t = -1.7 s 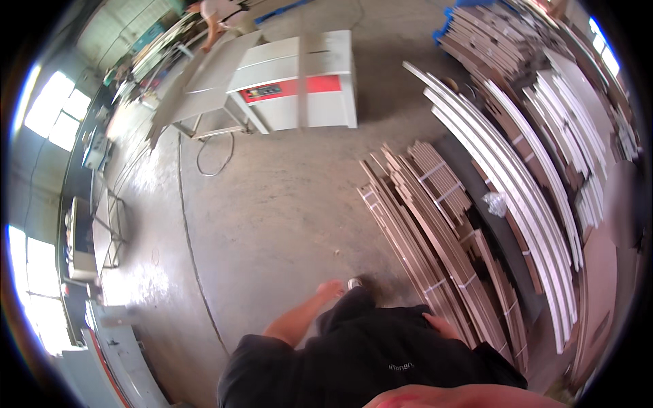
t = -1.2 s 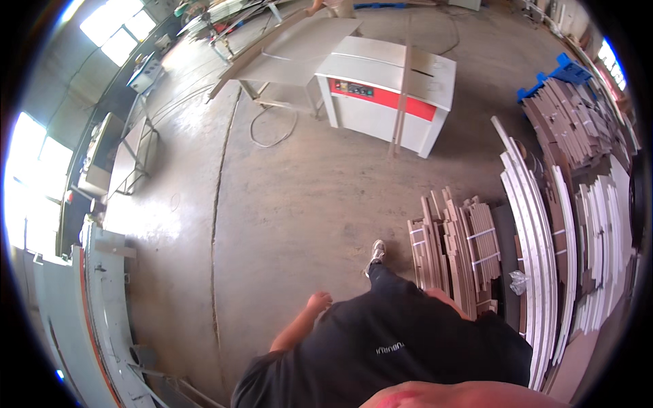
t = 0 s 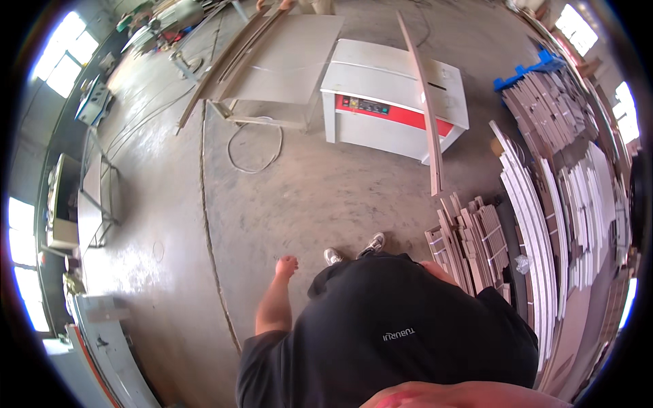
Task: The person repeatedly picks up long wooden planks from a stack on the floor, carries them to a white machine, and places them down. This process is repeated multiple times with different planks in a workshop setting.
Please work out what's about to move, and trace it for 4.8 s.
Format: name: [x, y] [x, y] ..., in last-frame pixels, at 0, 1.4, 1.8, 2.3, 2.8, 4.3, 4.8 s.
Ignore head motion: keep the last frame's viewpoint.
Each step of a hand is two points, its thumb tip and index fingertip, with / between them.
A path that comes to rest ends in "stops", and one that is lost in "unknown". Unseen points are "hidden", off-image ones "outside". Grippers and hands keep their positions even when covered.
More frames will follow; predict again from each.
bundle of long brown wooden planks: [424, 94] [424, 94] [424, 94] [424, 94] [407, 99] [426, 118] [430, 104]
left hand: [298, 261]/[299, 261] [319, 255]/[319, 253] [304, 264]/[304, 261] [313, 240]/[310, 240] [342, 183]/[340, 185] [430, 130]/[422, 134] [433, 128]/[423, 120]
right hand: [419, 272]/[418, 271] [414, 260]/[412, 265] [415, 255]/[413, 258] [440, 200]/[448, 200] [417, 158]/[445, 156] [439, 210]/[434, 207] [424, 167]/[448, 169]

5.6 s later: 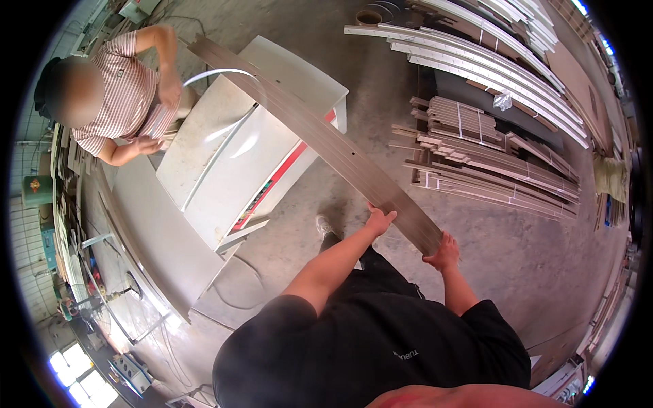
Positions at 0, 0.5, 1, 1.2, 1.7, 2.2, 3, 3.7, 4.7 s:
bundle of long brown wooden planks: [332, 146] [335, 151] [333, 152] [334, 154] [351, 163] [382, 179] [386, 182] [351, 158] [315, 137]
left hand: [394, 213]/[368, 199] [379, 221]/[371, 210] [294, 292]/[293, 293] [311, 295]/[311, 293] [303, 274]/[304, 269] [313, 273]/[312, 269] [316, 265]/[312, 265] [317, 263]/[313, 263] [294, 244]/[296, 244]

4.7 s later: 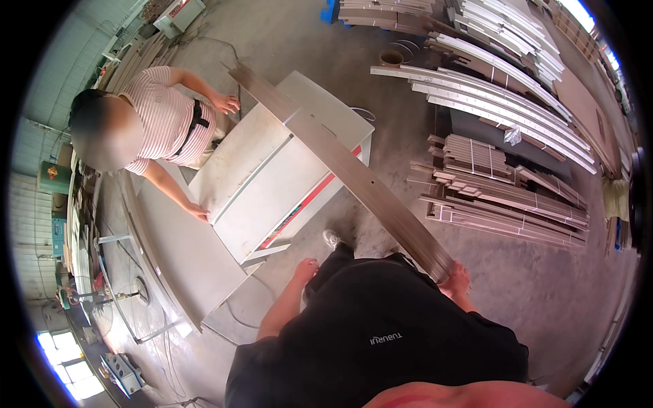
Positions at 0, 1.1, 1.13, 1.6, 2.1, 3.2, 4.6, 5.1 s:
bundle of long brown wooden planks: [347, 168] [283, 110] [284, 110] [278, 111] [294, 123] [282, 118] [272, 101] [277, 100]
left hand: [316, 264]/[318, 264] [279, 273]/[281, 270] [279, 272]/[281, 270] [284, 263]/[284, 264] [310, 215]/[309, 202] [283, 274]/[283, 276] [291, 270]/[292, 268] [305, 270]/[305, 268]
right hand: [437, 284]/[455, 260] [344, 184]/[363, 156] [345, 185]/[363, 156] [343, 190]/[363, 160] [344, 195]/[361, 166] [343, 198]/[361, 168] [346, 185]/[363, 157] [342, 181]/[359, 151]

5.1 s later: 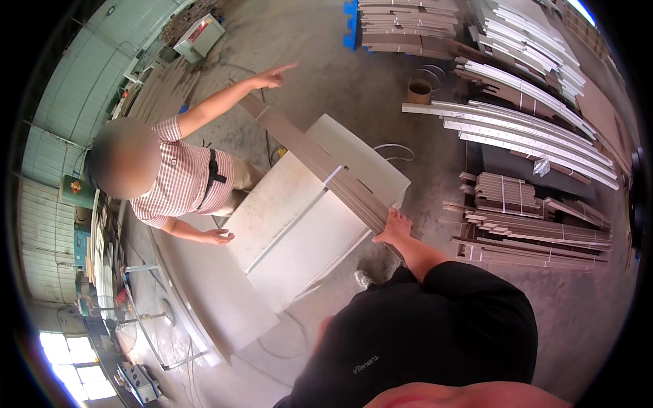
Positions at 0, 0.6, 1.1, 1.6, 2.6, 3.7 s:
bundle of long brown wooden planks: [310, 154] [298, 146] [298, 154] [322, 188] [504, 326] [570, 275]
left hand: [338, 320]/[338, 317] [332, 326]/[332, 324] [320, 339]/[318, 339] [335, 272]/[338, 271] [462, 307]/[466, 298] [552, 276]/[544, 273]
right hand: [378, 241]/[395, 208] [380, 238]/[399, 208] [381, 239]/[398, 211] [401, 289]/[422, 264] [520, 352]/[537, 327] [581, 283]/[583, 266]

